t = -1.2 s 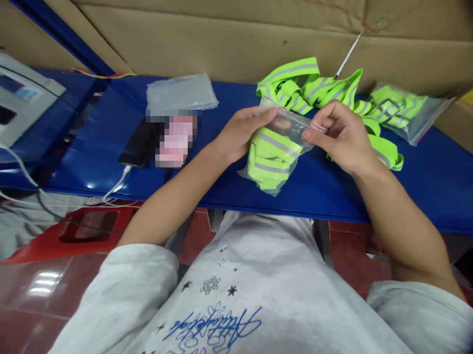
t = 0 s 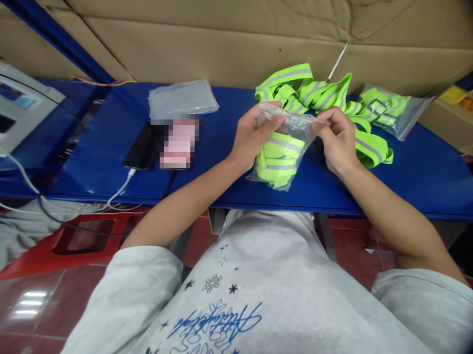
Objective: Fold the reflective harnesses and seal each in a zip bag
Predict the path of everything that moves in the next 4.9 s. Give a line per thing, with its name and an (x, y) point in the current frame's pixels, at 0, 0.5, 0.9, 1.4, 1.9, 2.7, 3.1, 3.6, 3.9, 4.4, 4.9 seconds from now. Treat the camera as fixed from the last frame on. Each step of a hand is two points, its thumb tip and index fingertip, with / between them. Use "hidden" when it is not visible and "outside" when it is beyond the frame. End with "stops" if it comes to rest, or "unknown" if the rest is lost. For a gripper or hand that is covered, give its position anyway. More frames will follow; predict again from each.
clear zip bag holding a folded neon harness: (282, 151) (285, 158) (287, 162) (288, 164) (289, 165) (290, 169) (291, 172) (293, 173) (292, 174) (291, 175) (295, 170)
left hand: (287, 114)/(282, 107) (296, 123)/(290, 117) (301, 129)/(298, 124) (292, 122)/(293, 128) (296, 124)/(295, 133) (295, 126)/(290, 129) (300, 131)/(288, 135) (303, 136)/(294, 139) (302, 137)/(295, 142) (302, 141)/(292, 142) (273, 102)/(270, 113)
right hand: (310, 120)/(315, 127) (304, 124)/(311, 132) (300, 132)/(307, 134) (299, 134)/(305, 136) (298, 134)/(306, 140) (299, 141)/(306, 144) (295, 144)/(305, 144) (294, 145)/(304, 145) (291, 146)/(300, 145) (290, 144)/(295, 143) (301, 135)/(315, 144)

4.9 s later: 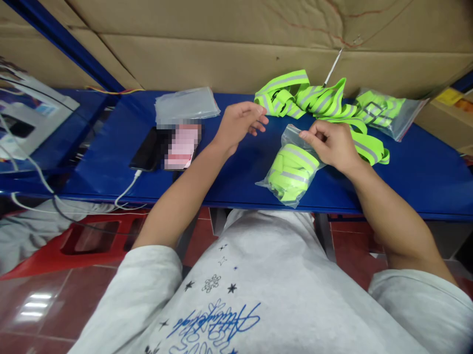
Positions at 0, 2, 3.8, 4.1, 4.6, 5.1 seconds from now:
clear zip bag holding a folded neon harness: (291, 169) (242, 80) (246, 83) stops
neon reflective harness with black buckle: (285, 95) (285, 95) (286, 142) (285, 148) (292, 164) (286, 179)
left hand: (270, 105)/(268, 116) (250, 102)/(249, 91) (266, 112)/(264, 113) (259, 95)/(274, 113) (270, 104)/(272, 84) (292, 139)/(290, 127)
right hand: (297, 137)/(312, 145) (285, 156)/(283, 147) (308, 126)/(314, 108) (298, 140)/(291, 118) (307, 125)/(303, 132) (294, 144)/(295, 113)

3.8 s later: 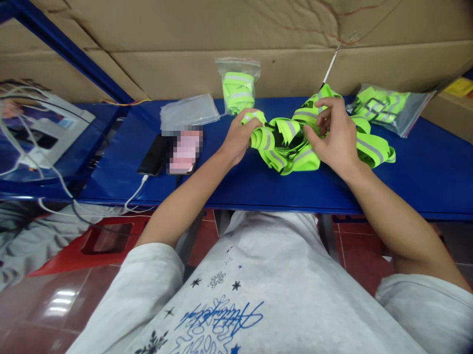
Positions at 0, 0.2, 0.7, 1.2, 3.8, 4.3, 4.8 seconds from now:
neon reflective harness with black buckle: (285, 143) (283, 149) (290, 165) (285, 180) hidden hidden (284, 175)
left hand: (262, 114)/(261, 116) (253, 99)/(270, 115) (261, 108)/(263, 87) (288, 140)/(287, 129) unknown
right hand: (304, 126)/(310, 108) (293, 141)/(286, 120) (301, 125)/(299, 132) (289, 145)/(290, 114) unknown

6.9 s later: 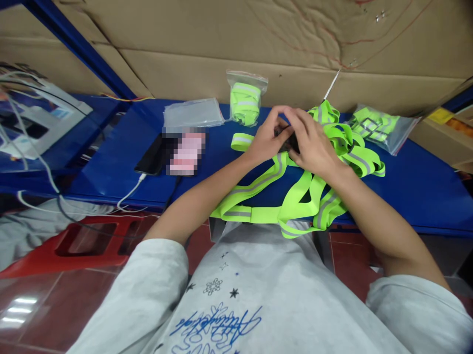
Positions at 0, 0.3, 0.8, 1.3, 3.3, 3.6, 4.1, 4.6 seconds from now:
neon reflective harness with black buckle: (290, 185) (294, 179) (292, 191) (290, 178) (286, 173) (286, 175) (291, 165) (304, 141)
left hand: (296, 122)/(296, 110) (292, 115)/(291, 100) (300, 114)/(305, 115) unknown
right hand: (290, 146)/(281, 110) (308, 127)/(293, 121) (297, 159)/(292, 157) (315, 122)/(300, 128) (311, 119)/(316, 126) (309, 118)/(308, 120) (291, 128)/(287, 106) (339, 61)/(332, 111)

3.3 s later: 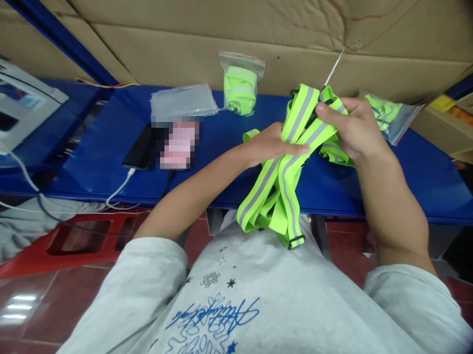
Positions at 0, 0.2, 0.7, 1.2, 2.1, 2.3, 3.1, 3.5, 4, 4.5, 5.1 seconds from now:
neon reflective harness with black buckle: (287, 165) (286, 168) (292, 157) (308, 129) (277, 175) (293, 161) (287, 163) (297, 162) (310, 144) (313, 140) (311, 139)
left hand: (315, 152)/(310, 144) (313, 158)/(312, 145) (333, 131)/(327, 133) (335, 139)/(355, 141) (313, 159)/(311, 155) (317, 161)/(318, 155) (310, 173)/(314, 163) (316, 145)/(322, 155) (321, 172)/(323, 163) (317, 171)/(317, 158) (315, 164)/(314, 154)
right hand: (314, 106)/(319, 114) (312, 105)/(310, 107) (294, 115)/(288, 90) (354, 31)/(339, 95) (289, 137)/(288, 138) (300, 120)/(300, 122) (303, 117)/(300, 122) (294, 132)/(297, 115) (308, 117)/(315, 114) (316, 112)/(321, 106) (321, 100)/(311, 114)

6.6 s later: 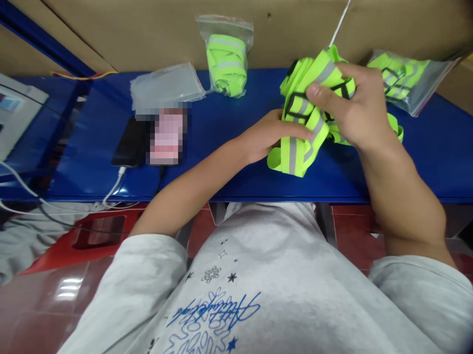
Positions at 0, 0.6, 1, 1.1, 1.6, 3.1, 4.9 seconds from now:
neon reflective harness with black buckle: (309, 110) (372, 49) (354, 58) (335, 72) (319, 100) (309, 93) (300, 104)
left hand: (319, 135)/(317, 125) (319, 115)/(314, 139) (309, 121)/(315, 49) (314, 127)/(317, 73) (315, 150)/(307, 149) (298, 90)/(304, 66) (302, 83)/(299, 66)
right hand: (306, 88)/(305, 90) (408, 10)/(391, 10) (350, 58)/outside (333, 80)/outside (336, 60)/(314, 82) (326, 65)/(293, 89) unknown

